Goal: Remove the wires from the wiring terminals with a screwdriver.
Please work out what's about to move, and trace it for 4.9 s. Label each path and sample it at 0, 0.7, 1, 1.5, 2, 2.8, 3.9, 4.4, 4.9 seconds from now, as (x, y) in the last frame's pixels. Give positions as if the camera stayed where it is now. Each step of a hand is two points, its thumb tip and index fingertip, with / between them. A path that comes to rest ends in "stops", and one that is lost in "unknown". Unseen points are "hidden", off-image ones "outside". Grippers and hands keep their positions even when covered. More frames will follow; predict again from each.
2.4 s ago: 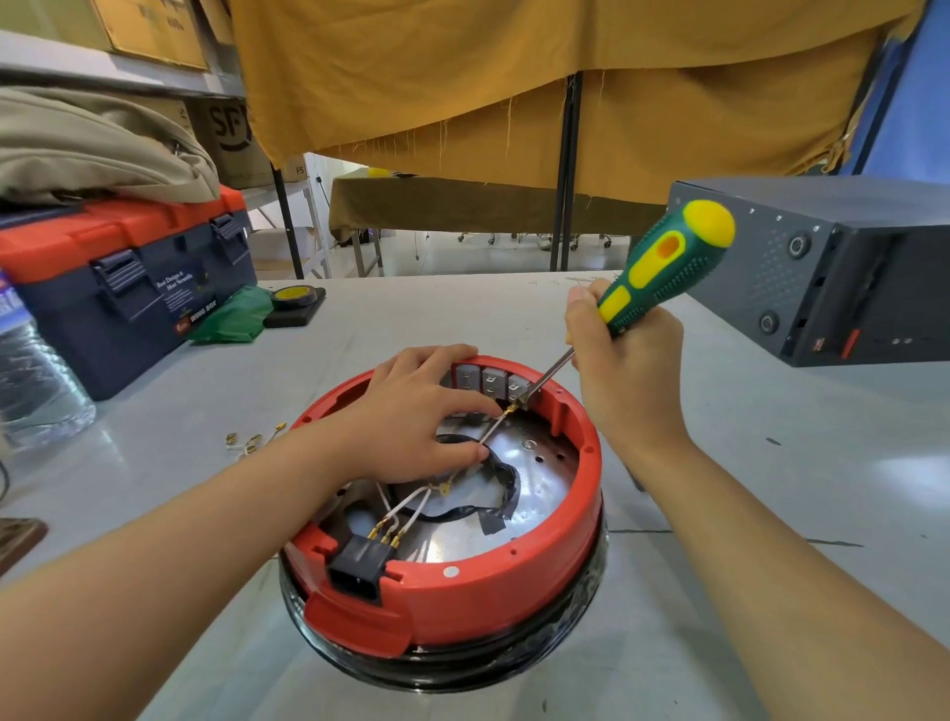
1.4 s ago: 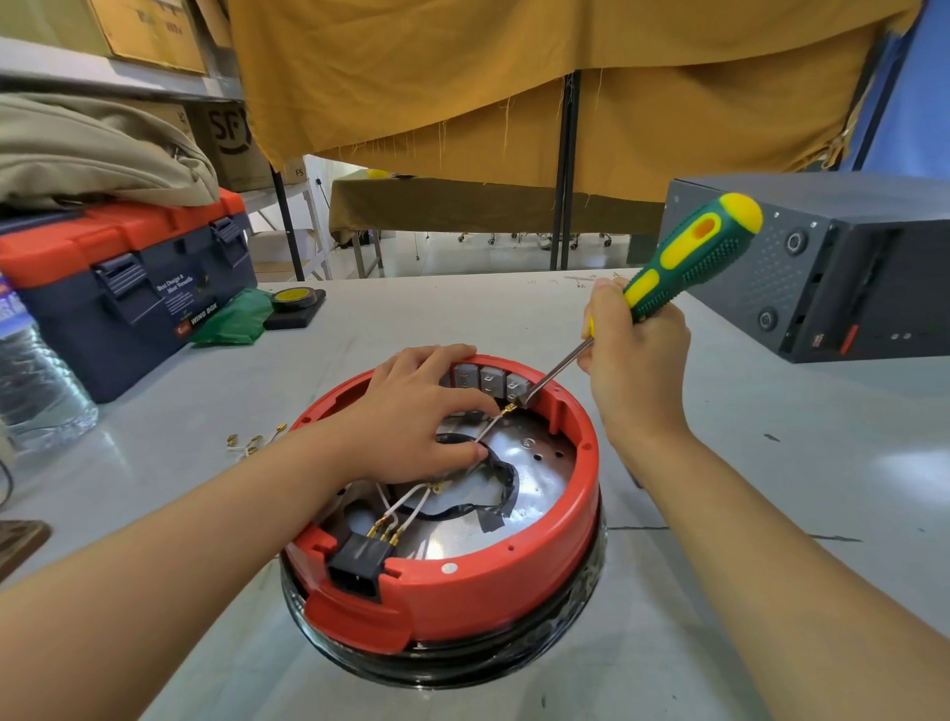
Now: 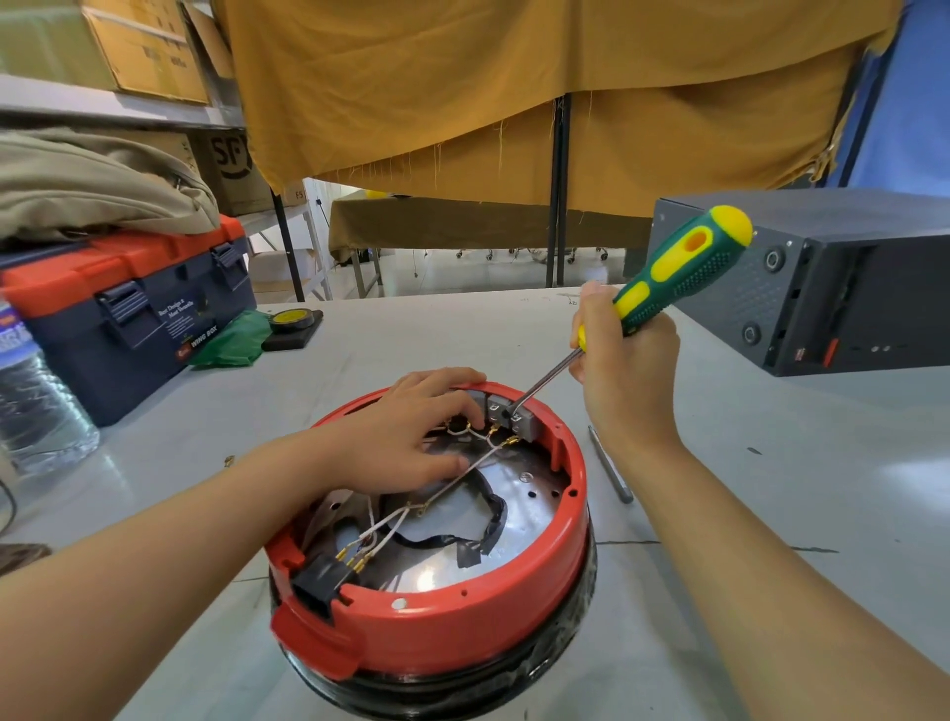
green and yellow screwdriver: (646, 294) (618, 300) (590, 312) (598, 304) (617, 296) (580, 299) (599, 305) (609, 299) (615, 297)
left hand: (468, 455)/(491, 421) (486, 466)/(500, 426) (488, 467)/(501, 428) (493, 464)/(506, 430) stops
right hand: (586, 285)/(579, 338) (564, 297)/(559, 360) (534, 307)/(559, 371) (541, 307)/(563, 366) (557, 306)/(562, 353) (528, 311)/(551, 363) (549, 312)/(555, 358) (550, 304)/(556, 356) (556, 304)/(560, 346)

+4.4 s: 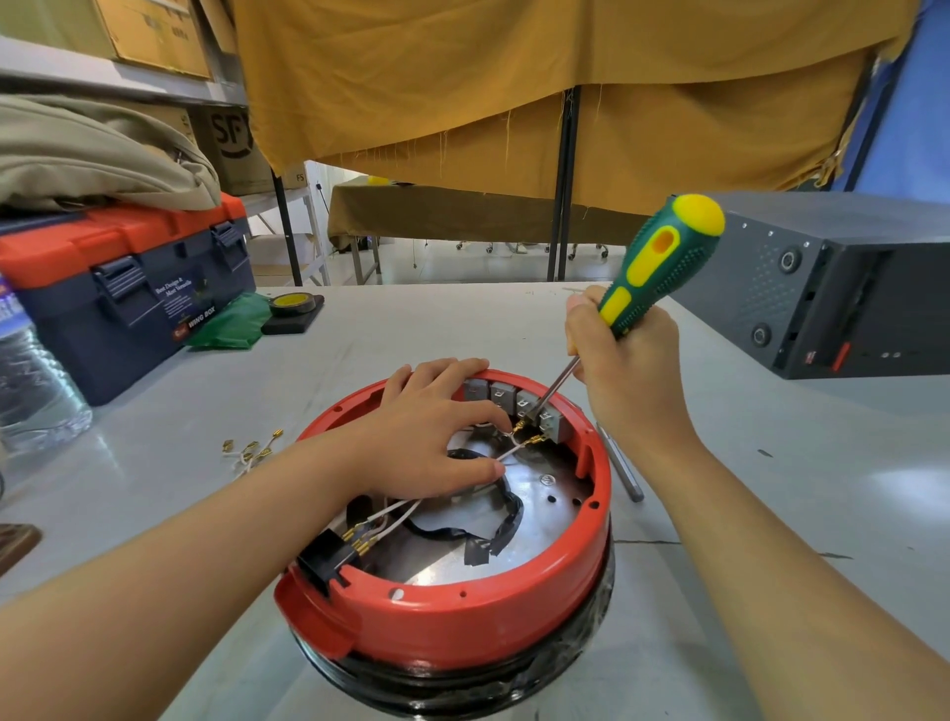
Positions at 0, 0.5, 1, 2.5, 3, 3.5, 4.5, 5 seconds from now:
right hand: (572, 295)/(575, 350) (578, 295)/(579, 339) (579, 297)/(581, 342) (576, 294)/(584, 339) (583, 294)/(585, 339) (581, 295)/(572, 345) (576, 295)/(568, 349) (582, 302)/(593, 343)

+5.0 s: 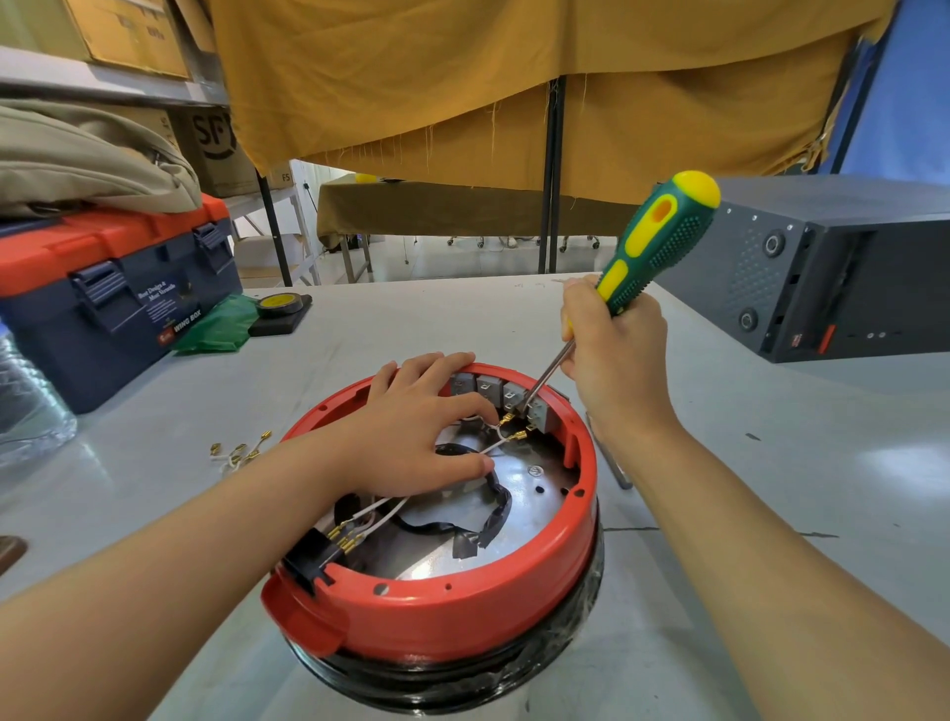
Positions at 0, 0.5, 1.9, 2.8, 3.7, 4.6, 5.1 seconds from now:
green and yellow screwdriver: (629, 274) (622, 276) (614, 280) (648, 268) (614, 280) (674, 305) (673, 307)
red and black electric cooker base: (435, 526) (435, 526) (430, 527) (430, 529) (431, 556) (439, 566) (436, 567)
left hand: (493, 456)/(506, 417) (493, 456)/(506, 419) (498, 459)/(503, 423) (496, 459)/(502, 421) (497, 496)/(509, 439) (506, 502)/(514, 446) (506, 500)/(515, 451)
right hand: (564, 291)/(576, 332) (562, 286)/(565, 335) (558, 281)/(562, 334) (581, 278)/(586, 317) (549, 289)/(562, 345) (593, 316)/(596, 364) (595, 320)/(600, 365)

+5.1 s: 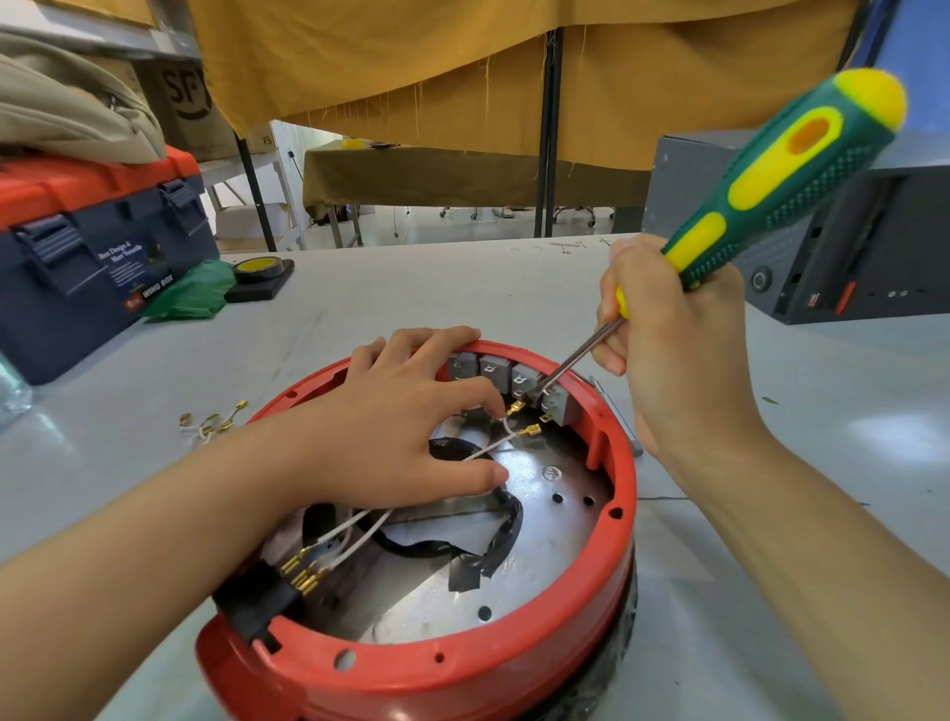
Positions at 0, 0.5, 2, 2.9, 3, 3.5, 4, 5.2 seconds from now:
green and yellow screwdriver: (707, 239) (682, 241) (686, 246) (690, 246) (702, 238) (760, 222) (739, 225) (680, 254)
red and black electric cooker base: (427, 544) (430, 545) (420, 520) (420, 521) (419, 520) (421, 516) (429, 514) (441, 522)
left hand: (506, 470)/(515, 416) (512, 469)/(520, 409) (515, 447)/(525, 419) (521, 445)/(529, 413) (523, 442)/(530, 413) (497, 380)/(514, 345) (502, 419)/(519, 341) (516, 438)/(534, 401)
right hand: (611, 261)/(617, 312) (593, 259)/(601, 319) (599, 250)/(621, 332) (605, 247)/(614, 324) (622, 242)/(618, 318) (662, 207)/(646, 283) (646, 210)/(659, 255) (584, 267)/(606, 297)

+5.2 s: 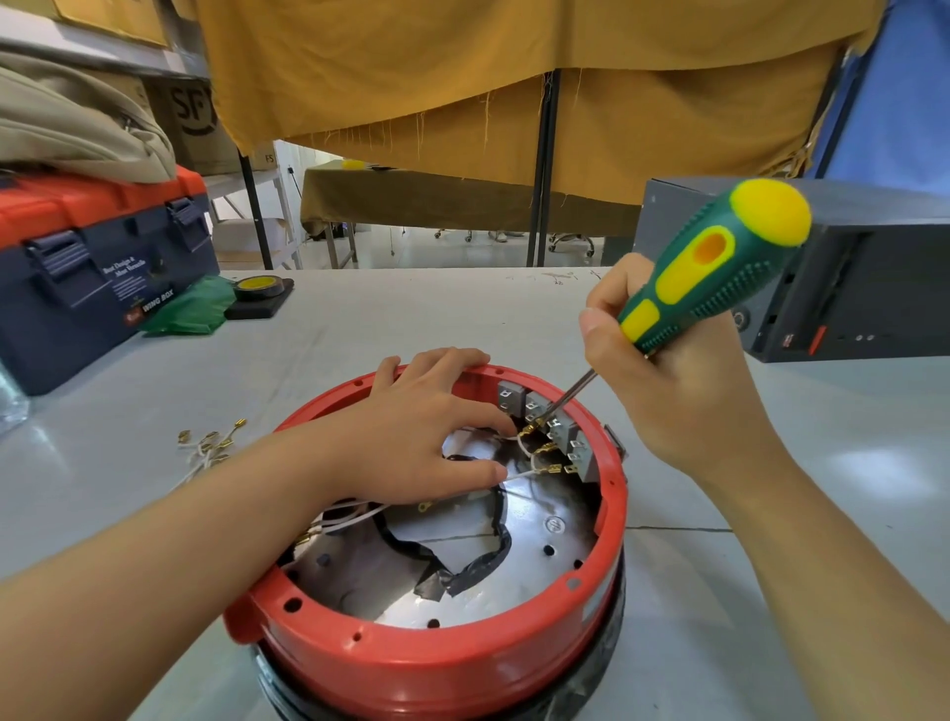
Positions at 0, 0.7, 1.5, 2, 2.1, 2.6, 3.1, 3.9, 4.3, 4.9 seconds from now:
green and yellow screwdriver: (662, 308) (694, 291) (691, 290) (675, 299) (677, 297) (658, 301) (718, 285) (693, 293) (674, 297) (688, 290)
red and black electric cooker base: (435, 546) (433, 546) (432, 545) (431, 543) (432, 544) (432, 544) (432, 540) (457, 537) stops
left hand: (509, 465)/(526, 430) (510, 464)/(525, 430) (514, 466)/(525, 433) (514, 466)/(528, 429) (515, 466)/(529, 429) (519, 461)/(523, 438) (513, 456)/(522, 438) (516, 451)/(529, 417) (522, 468)/(533, 433) (520, 445)/(536, 424)
right hand: (577, 313)/(597, 343) (615, 289)/(634, 327) (626, 286)/(644, 340) (603, 293)/(618, 343) (596, 291)/(621, 342) (594, 302)/(612, 348) (644, 279)/(649, 331) (620, 276)/(632, 342) (604, 295)/(614, 341) (611, 290)/(630, 327)

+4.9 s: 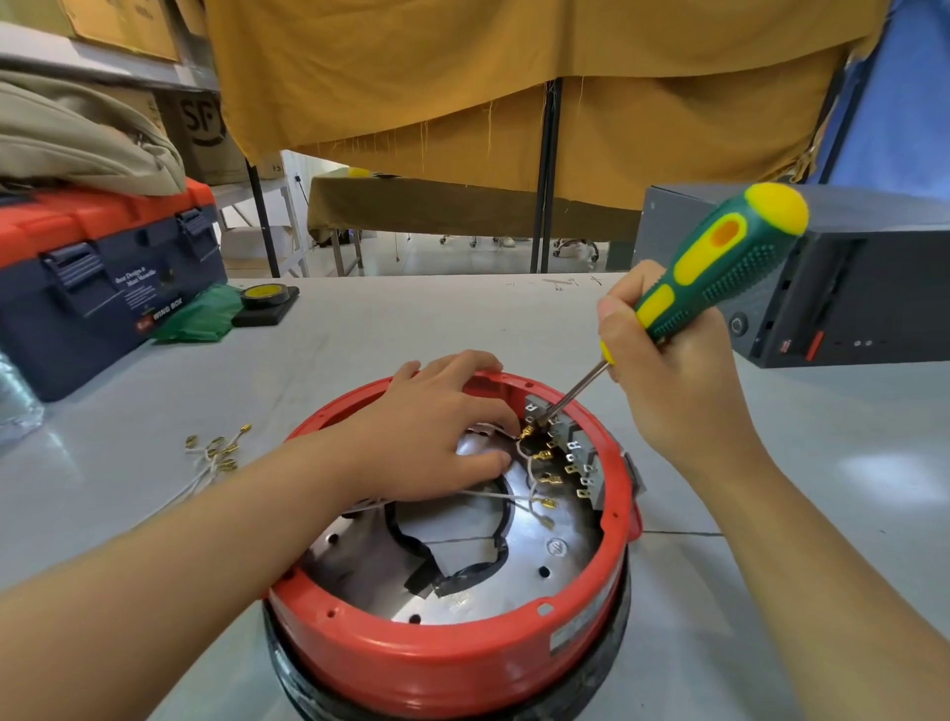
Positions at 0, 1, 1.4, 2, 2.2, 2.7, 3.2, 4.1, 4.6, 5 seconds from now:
green and yellow screwdriver: (671, 300) (677, 306) (718, 302) (675, 315) (660, 315) (633, 336) (615, 345) (626, 335) (614, 345) (635, 331)
red and black electric cooker base: (448, 546) (450, 546) (448, 538) (454, 537) (457, 540) (465, 541) (467, 536) (428, 548) (424, 548) (403, 553)
left hand: (514, 451)/(530, 430) (498, 428)/(508, 438) (486, 397)/(496, 398) (426, 401)/(440, 371) (366, 428)/(350, 380) (358, 412)/(389, 370) (337, 441)/(349, 396) (396, 385)/(411, 365) (392, 398)/(404, 363) (429, 405)/(433, 367)
right hand: (599, 300)/(616, 336) (609, 301)/(617, 351) (643, 282)/(647, 319) (603, 295)/(601, 330) (586, 298)/(577, 333) (561, 318)/(548, 350) (546, 329)/(537, 366) (559, 317)/(556, 369) (545, 323)/(538, 363) (565, 314)/(557, 358)

